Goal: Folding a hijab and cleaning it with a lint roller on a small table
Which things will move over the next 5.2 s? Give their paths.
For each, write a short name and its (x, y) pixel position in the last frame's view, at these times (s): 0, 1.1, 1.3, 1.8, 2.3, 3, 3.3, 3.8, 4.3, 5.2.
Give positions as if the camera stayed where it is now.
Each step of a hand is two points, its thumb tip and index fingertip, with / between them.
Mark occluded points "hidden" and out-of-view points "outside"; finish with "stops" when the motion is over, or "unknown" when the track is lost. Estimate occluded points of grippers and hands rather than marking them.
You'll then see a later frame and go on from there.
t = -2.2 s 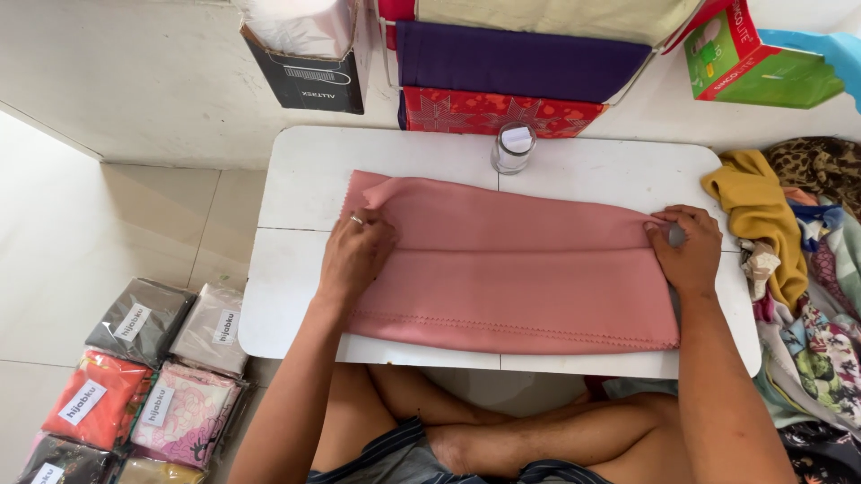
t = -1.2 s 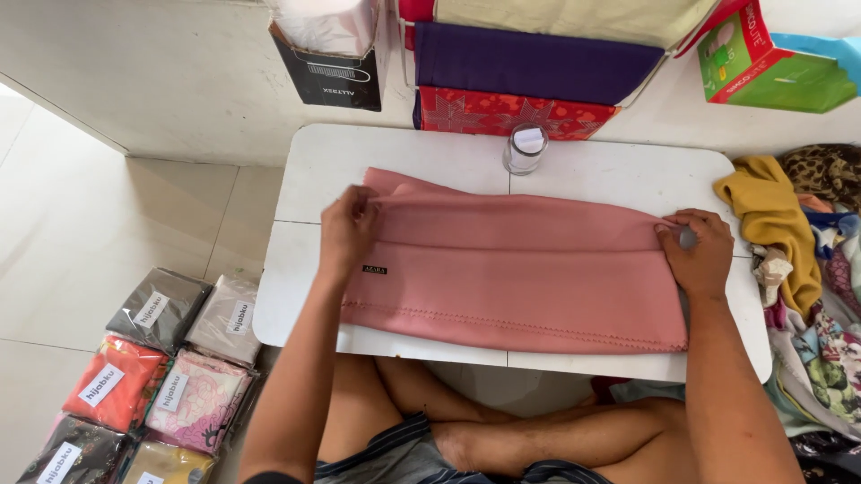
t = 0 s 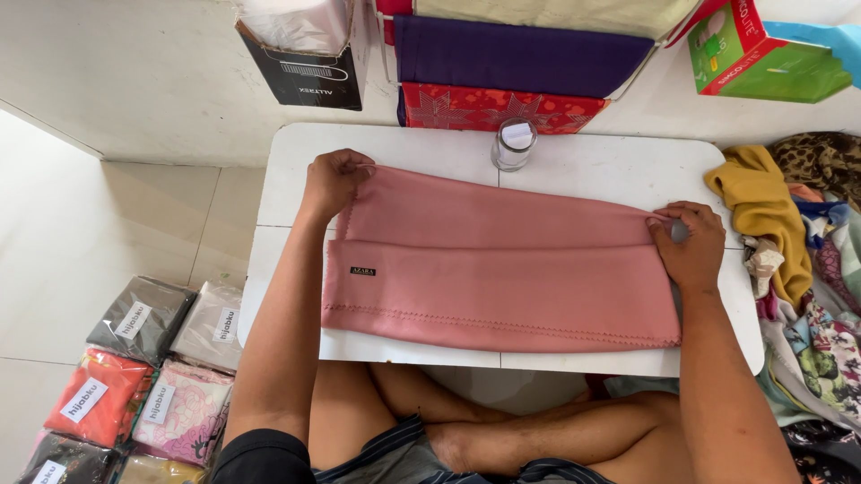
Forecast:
left hand: (370, 175)/(369, 170) (362, 169)/(363, 155) (357, 172)/(361, 159) (373, 194)/(382, 188) (363, 316)/(367, 298) (355, 299)/(362, 290) (359, 295)/(360, 291) (368, 313)/(370, 280) (357, 297)/(363, 287) (341, 259)/(343, 255)
right hand: (651, 224)/(659, 217) (667, 218)/(677, 201) (676, 222)/(690, 195) (681, 226)/(699, 201) (641, 339)/(640, 313) (660, 345)/(652, 326) (668, 343)/(662, 329) (679, 332)/(673, 324) (684, 325)/(676, 319) (671, 323)/(665, 294)

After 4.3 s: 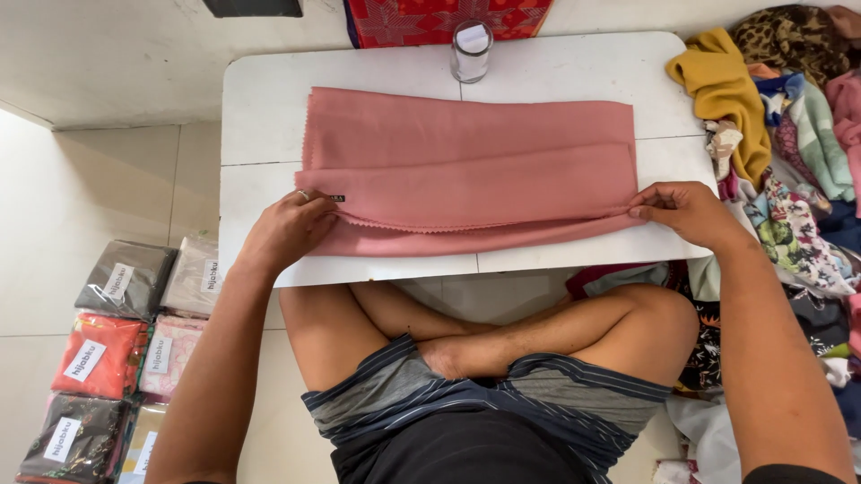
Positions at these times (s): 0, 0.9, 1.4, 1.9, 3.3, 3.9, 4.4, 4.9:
pink hijab: (468, 175) (460, 182) (468, 182) (461, 177) (456, 186) (456, 186) (434, 189) (427, 188)
left hand: (326, 217)/(331, 207) (306, 181)/(308, 180) (314, 156)/(317, 153) (322, 97)/(327, 97) (350, 228)/(333, 196) (351, 238)/(327, 208) (512, 152)/(538, 126) (607, 121)/(609, 119)
right hand: (640, 215)/(633, 211) (627, 212)/(621, 186) (639, 171)/(640, 160) (626, 104)/(636, 90) (630, 263)/(629, 261) (632, 238)/(629, 236) (617, 239)/(620, 232) (625, 237)/(626, 234)

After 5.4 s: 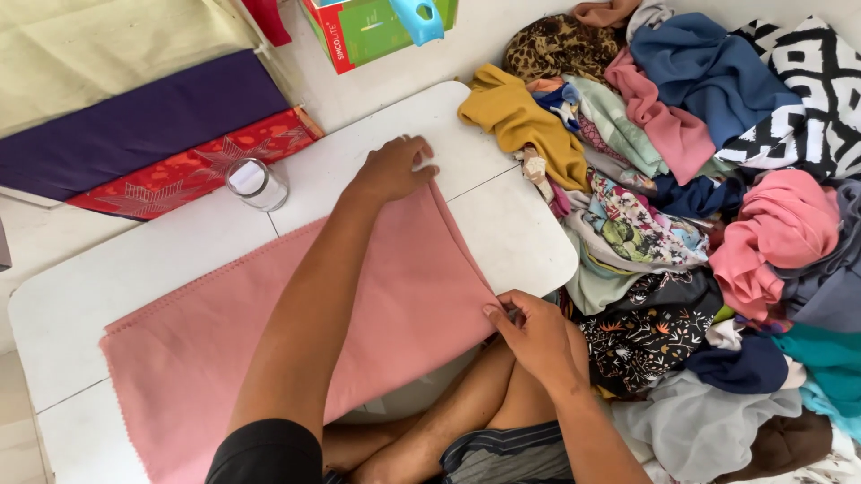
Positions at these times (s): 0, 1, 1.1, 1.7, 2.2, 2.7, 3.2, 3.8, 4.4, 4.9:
pink hijab: (352, 312) (350, 316) (351, 317) (353, 317) (292, 328) (326, 335) (299, 336) (289, 349) stops
left hand: (427, 172)/(430, 165) (420, 193)/(421, 191) (420, 192)/(418, 190) (431, 171)/(429, 170) (389, 224)/(395, 201) (240, 345)/(195, 303) (216, 382)/(167, 334) (224, 432)/(172, 386) (201, 381)/(152, 344) (188, 387)/(131, 346)
right hand: (496, 310)/(493, 311) (493, 317)/(493, 312) (493, 317)/(493, 313) (498, 315)/(496, 312) (477, 303)/(496, 271) (412, 256)/(420, 198) (394, 275)/(396, 211) (414, 315)/(403, 253) (392, 270)/(393, 212) (279, 165)/(282, 109)

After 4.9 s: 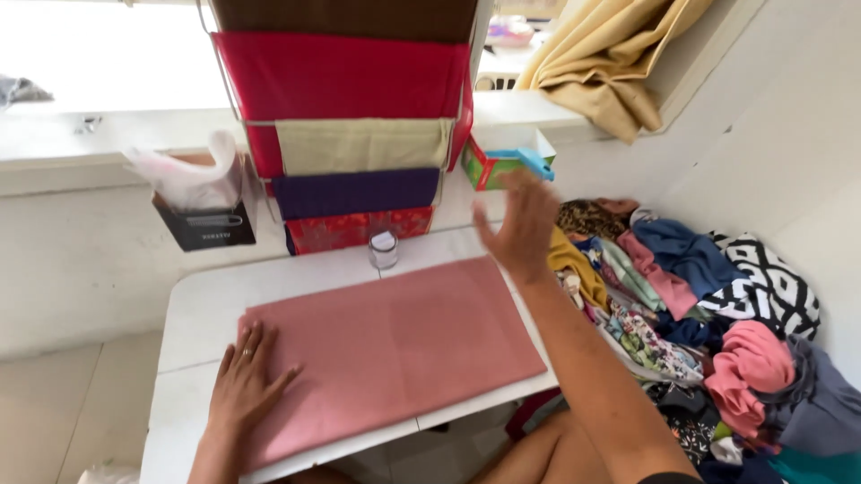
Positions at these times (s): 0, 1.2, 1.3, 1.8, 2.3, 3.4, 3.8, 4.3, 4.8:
blue lint roller: (522, 157) (510, 294) (503, 273) (531, 341) (499, 275) (488, 353) (453, 277) (530, 392) (443, 364)
left hand: (300, 368)/(270, 326) (308, 365)/(279, 328) (312, 366)/(284, 331) (316, 365)/(288, 329) (312, 367)/(286, 332) (332, 397)/(307, 356) (334, 407)/(306, 364) (301, 407)/(276, 368) (251, 391)/(238, 369)
right hand: (477, 203)/(499, 176) (523, 316)/(524, 294) (513, 294)/(514, 273) (547, 369)/(550, 340) (511, 295)/(513, 275) (506, 377)/(502, 354) (466, 296)/(466, 275) (566, 419)/(547, 384) (473, 361)/(450, 349)

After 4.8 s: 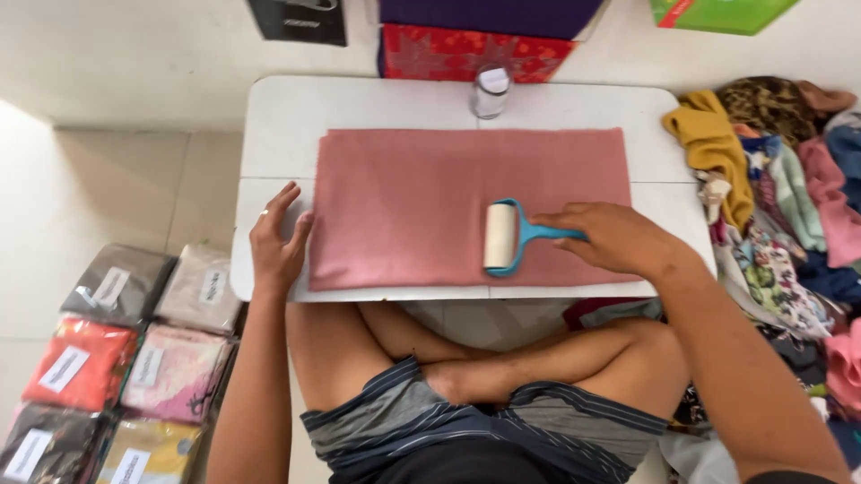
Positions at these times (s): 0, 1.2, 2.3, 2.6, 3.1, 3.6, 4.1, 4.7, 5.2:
blue lint roller: (518, 235) (640, 227) (364, 186) (536, 183) (555, 160) (361, 152) (415, 148) (652, 163) (616, 157)
left hand: (311, 213)/(300, 188) (343, 238)/(333, 209) (317, 233)/(315, 205) (319, 231)/(321, 206) (319, 230)/(321, 205) (314, 233)/(313, 188) (320, 232)/(332, 214) (320, 229)/(325, 203) (401, 223)/(378, 176)
right hand: (557, 242)/(532, 221) (690, 239)/(668, 219) (400, 187)/(373, 169) (577, 192)/(555, 168) (594, 168)/(580, 146) (385, 143)/(366, 131) (451, 147)/(430, 129) (683, 177)/(677, 154) (623, 186)/(629, 164)

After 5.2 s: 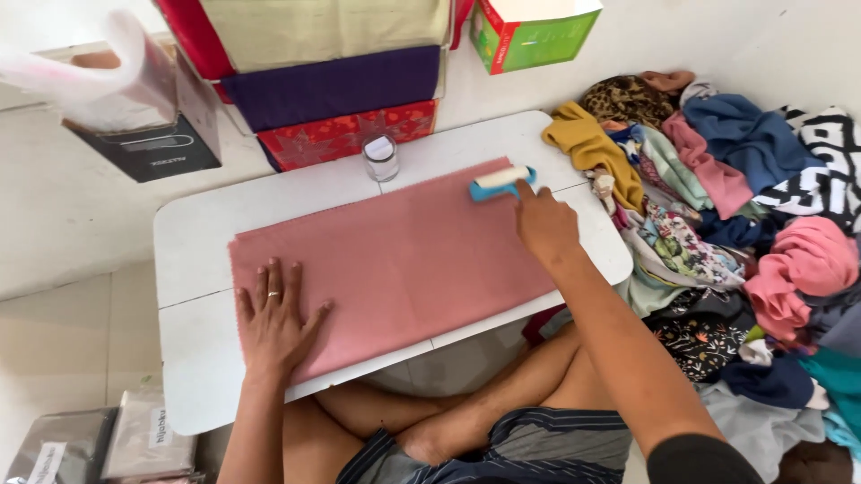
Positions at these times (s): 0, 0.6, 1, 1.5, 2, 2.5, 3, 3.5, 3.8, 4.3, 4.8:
blue lint roller: (506, 186) (555, 263) (500, 177) (559, 283) (491, 255) (467, 212) (529, 303) (403, 299) (252, 354) (464, 268) (489, 240)
left hand: (329, 305)/(296, 268) (331, 302)/(295, 266) (329, 303)/(294, 266) (330, 301)/(295, 265) (314, 324)/(279, 292) (307, 330)/(272, 299) (290, 342)/(247, 302) (251, 356)/(221, 327) (221, 357)/(217, 330) (261, 353)/(257, 330) (265, 356)/(256, 334)
right hand: (519, 208)/(519, 187) (575, 277)/(568, 258) (515, 197)/(514, 179) (578, 306)/(572, 282) (506, 278)/(505, 256) (483, 240)/(483, 217) (561, 324)/(551, 287) (432, 297)/(412, 283) (293, 351)/(267, 335) (500, 274)/(478, 255) (532, 250)/(511, 228)

